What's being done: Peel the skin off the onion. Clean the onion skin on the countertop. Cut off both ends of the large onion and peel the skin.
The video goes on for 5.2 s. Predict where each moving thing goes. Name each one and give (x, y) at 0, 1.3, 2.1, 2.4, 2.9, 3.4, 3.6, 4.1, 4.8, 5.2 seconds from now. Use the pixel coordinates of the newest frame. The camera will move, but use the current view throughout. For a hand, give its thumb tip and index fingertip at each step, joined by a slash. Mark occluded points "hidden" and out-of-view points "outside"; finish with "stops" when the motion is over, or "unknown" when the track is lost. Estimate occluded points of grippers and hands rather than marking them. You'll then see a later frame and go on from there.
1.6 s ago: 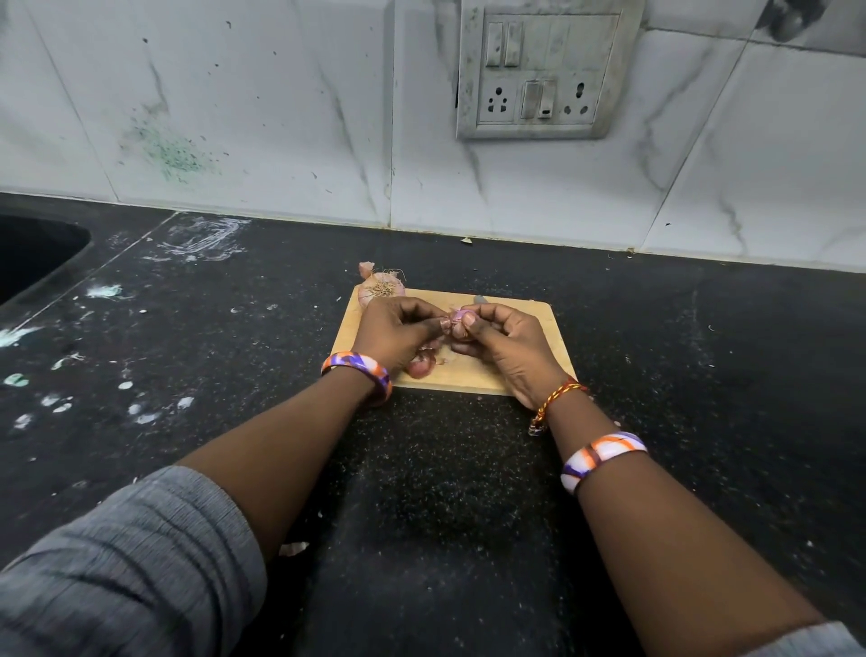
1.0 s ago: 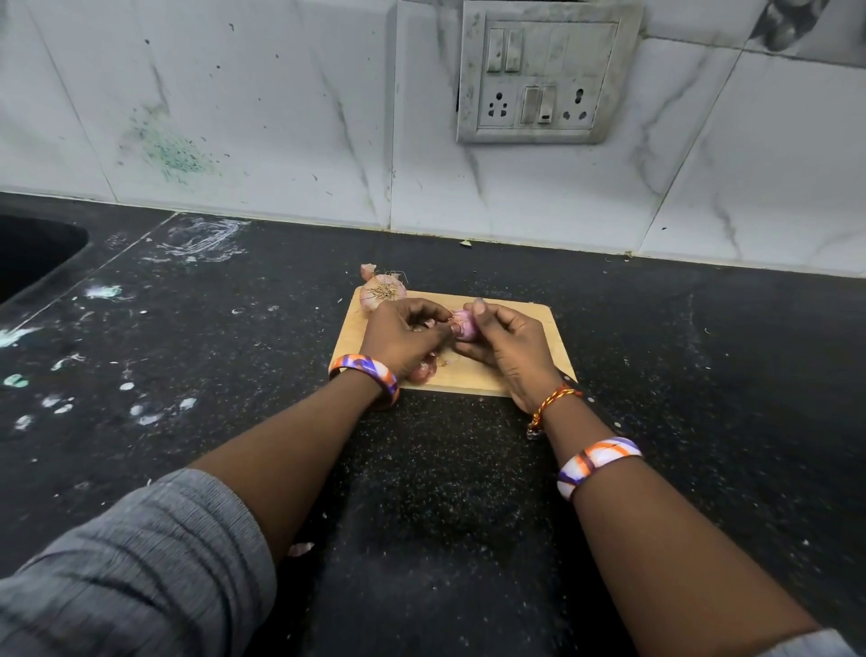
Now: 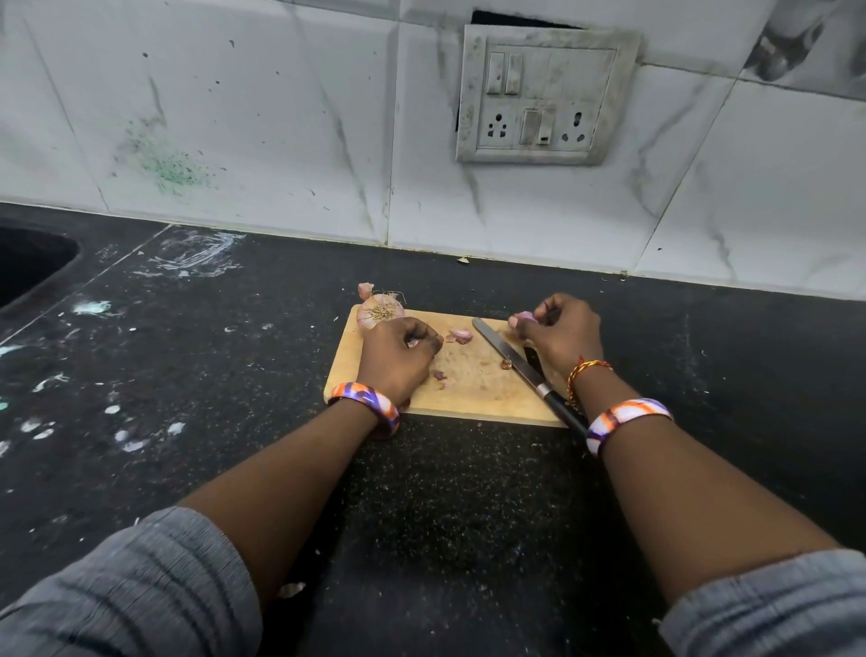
large pale onion: (380, 312) (380, 312) (380, 312) (380, 312) (380, 312) (380, 312) (380, 312) (388, 318) (417, 344) (406, 342)
black-handled knife: (533, 378) (533, 378) (533, 378) (533, 378) (533, 378) (533, 378) (533, 378) (524, 375) (566, 397) (529, 397)
pink onion skins: hidden (337, 451) (314, 496) (314, 496) (312, 500) (290, 518) stops
left hand: (435, 333)/(440, 336) (313, 296)/(346, 324) (290, 304)/(310, 340) (300, 307)/(318, 342) (279, 306)/(295, 342) (279, 293)/(294, 332) (307, 300)/(320, 309) (388, 341)/(394, 285) (436, 378)/(427, 312) (429, 361)/(411, 311)
right hand: (510, 317)/(528, 319) (380, 406)/(346, 380) (461, 380)/(482, 355) (465, 382)/(429, 361) (284, 426)/(293, 413) (248, 450)/(265, 410) (275, 416)/(292, 386) (524, 406)/(543, 353) (564, 425)/(571, 409) (523, 432)/(538, 401)

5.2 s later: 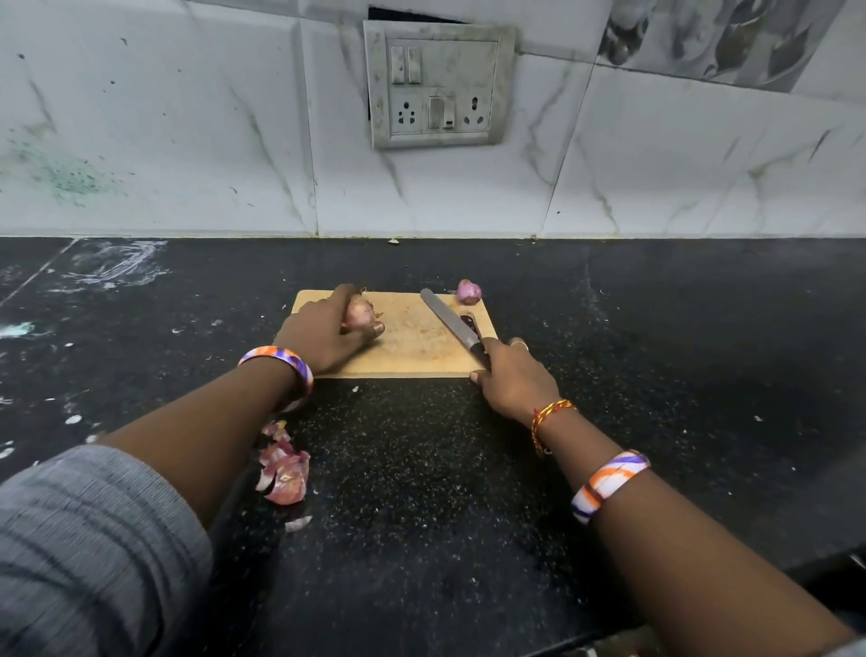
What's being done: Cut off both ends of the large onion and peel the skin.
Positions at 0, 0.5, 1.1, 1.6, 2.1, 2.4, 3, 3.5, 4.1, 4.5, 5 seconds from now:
large pale onion: (357, 314) (360, 306) (353, 304) (359, 299) (367, 297) (368, 296) (370, 296) (368, 293) (374, 292) stops
black-handled knife: (471, 341) (453, 320) (408, 314) (395, 323) (397, 319) (404, 314) (401, 317) (393, 300) (434, 309) (408, 317) (400, 303)
left hand: (382, 326)/(357, 287) (378, 310)/(348, 280) (363, 321)/(343, 276) (366, 320)/(348, 276) (373, 318)/(360, 276) (373, 316)/(360, 275) (376, 315)/(361, 272) (374, 295)/(363, 269) (378, 282)/(372, 264) stops
right hand: (471, 372)/(479, 347) (468, 346)/(458, 308) (416, 328)/(408, 296) (404, 338)/(397, 300) (408, 341)/(394, 302) (414, 329)/(399, 296) (410, 332)/(400, 295) (402, 326)/(391, 295) (437, 313)/(422, 294) (414, 328)/(406, 288) (414, 318)/(399, 293)

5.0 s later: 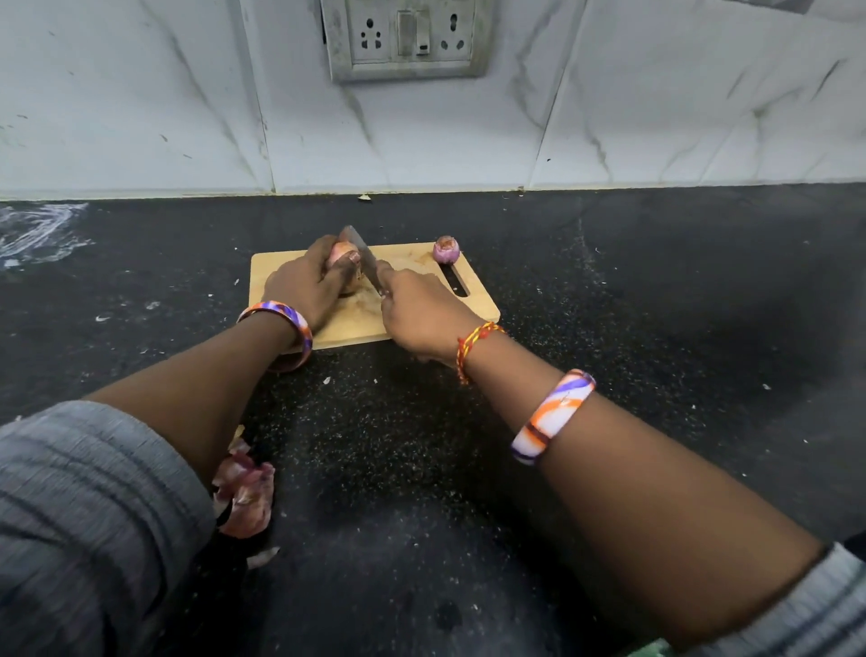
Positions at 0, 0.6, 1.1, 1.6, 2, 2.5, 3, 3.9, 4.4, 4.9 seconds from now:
large pale onion: (345, 261) (339, 258) (340, 260) (343, 262) (340, 256) (331, 253) (351, 261) (332, 260) (358, 229) (388, 194)
black-handled knife: (375, 278) (368, 294) (375, 269) (364, 265) (358, 275) (413, 282) (418, 296) (321, 198) (311, 239) (434, 177)
papery brown onion skins: hidden hidden hidden hidden hidden hidden hidden (300, 251) (249, 251) (380, 359)
left hand: (348, 253)/(338, 233) (342, 237)/(334, 245) (340, 238)/(333, 241) (343, 240)/(335, 233) (339, 236)/(335, 237) (340, 253)/(314, 243) (352, 276)/(340, 252) (293, 270)/(301, 252) (245, 265)/(255, 248) (341, 234)/(353, 230)
right hand: (392, 294)/(373, 263) (382, 359)/(371, 289) (392, 306)/(379, 256) (380, 293)/(364, 253) (368, 342)/(364, 274) (431, 307)/(405, 251) (425, 304)/(406, 261) (338, 261)/(320, 187) (338, 272)/(324, 183) (383, 195)/(393, 172)

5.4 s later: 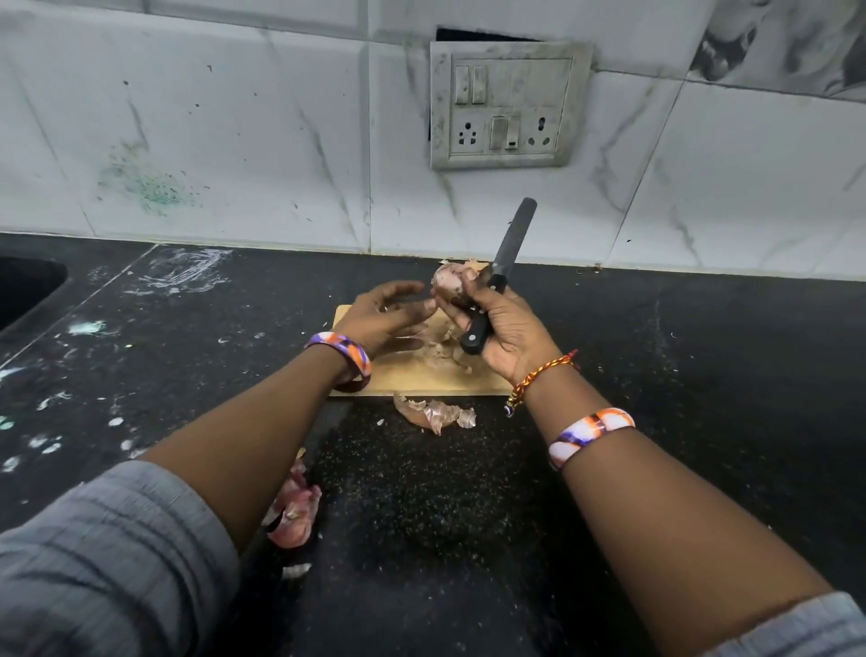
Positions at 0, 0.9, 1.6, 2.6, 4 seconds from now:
large pale onion: (455, 282) (389, 321) (386, 317) (381, 317) (378, 316)
black-handled knife: (499, 272) (461, 337) (422, 341) (434, 339) (410, 325)
left hand: (432, 316)/(433, 295) (389, 335)/(386, 289) (384, 330)/(383, 294) (379, 329)/(379, 295) (374, 323)/(372, 295)
right hand: (455, 275)/(456, 272) (455, 357)/(444, 326) (429, 357)/(409, 303) (438, 347)/(430, 302) (415, 356)/(416, 306)

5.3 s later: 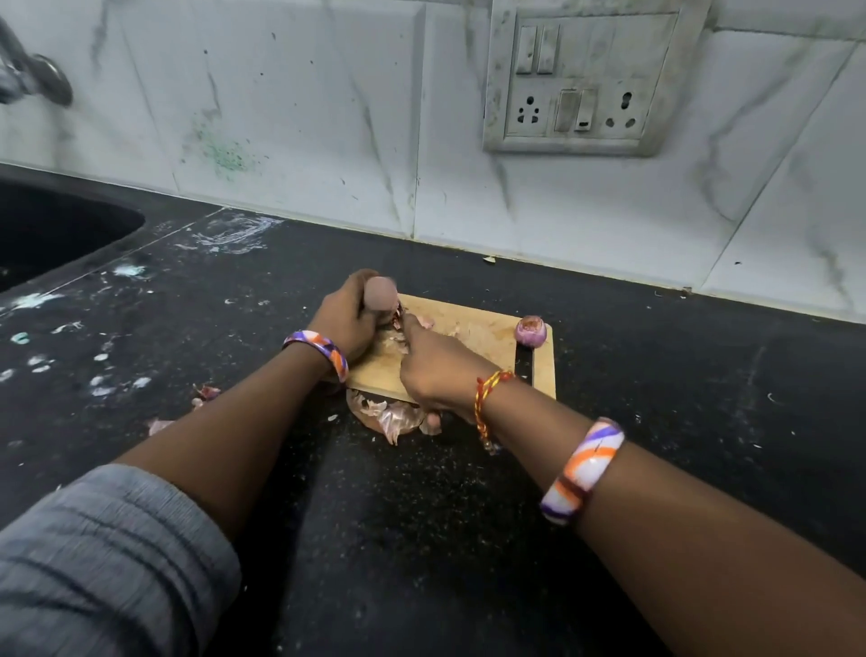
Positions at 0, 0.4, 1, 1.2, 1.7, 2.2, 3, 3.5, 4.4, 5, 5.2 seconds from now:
large pale onion: (380, 294) (380, 296) (357, 285) (359, 286) (378, 296) (358, 288) (385, 299) (380, 299) (384, 299) (379, 301) (375, 296)
black-handled knife: (402, 313) (405, 315) (404, 328) (433, 339) (396, 319) (435, 336) (399, 318) (424, 337) (448, 335) (508, 352) (507, 383)
left hand: (376, 306)/(375, 275) (371, 307)/(373, 278) (356, 280)/(358, 286) (354, 280)/(355, 264) (384, 321)/(374, 277) (365, 284)/(360, 266) (388, 295)/(390, 273) (380, 283)/(379, 273) (393, 287)/(387, 275) (383, 284)/(376, 274) (363, 265)/(367, 274)
right hand: (414, 363)/(403, 306) (423, 373)/(411, 314) (429, 397)/(407, 324) (440, 363)/(421, 289) (399, 354)/(396, 294) (458, 361)/(426, 292) (389, 370)/(408, 299) (430, 357)/(427, 288) (453, 351)/(440, 290) (494, 381)/(490, 353) (448, 304)/(453, 278)

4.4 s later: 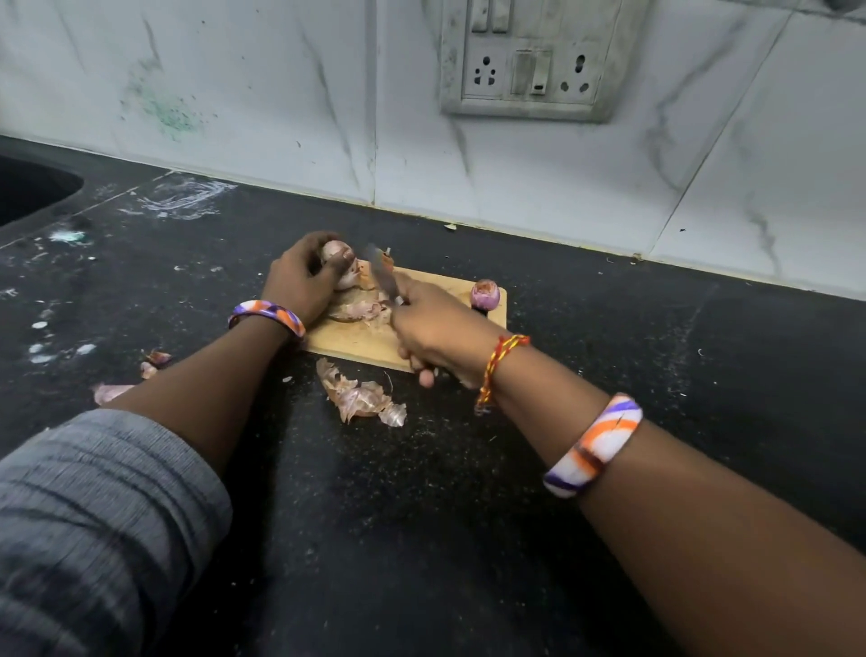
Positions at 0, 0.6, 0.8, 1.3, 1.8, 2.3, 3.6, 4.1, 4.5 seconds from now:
large pale onion: (340, 263) (334, 265) (330, 260) (292, 239) (342, 262) (346, 260) (368, 269) (371, 284) (373, 282)
black-handled knife: (392, 291) (453, 308) (452, 338) (452, 338) (452, 338) (452, 338) hidden hidden hidden
papery brown onion skins: (359, 398) (359, 398) (359, 398) (359, 398) (329, 390) (307, 394) (282, 471) stops
left hand: (347, 250)/(342, 239) (338, 248)/(331, 238) (316, 228)/(322, 239) (264, 201)/(285, 236) (332, 218)/(341, 257) (339, 217)/(345, 252) (364, 276)/(367, 264) (353, 273)/(362, 257) (358, 275)/(361, 265)
right hand: (404, 311)/(392, 252) (446, 340)/(444, 314) (402, 267)/(408, 241) (327, 323)/(320, 310) (344, 341)/(346, 307) (315, 352)/(329, 327) (355, 274)/(371, 247) (377, 297)/(388, 269) (389, 281)/(385, 262)

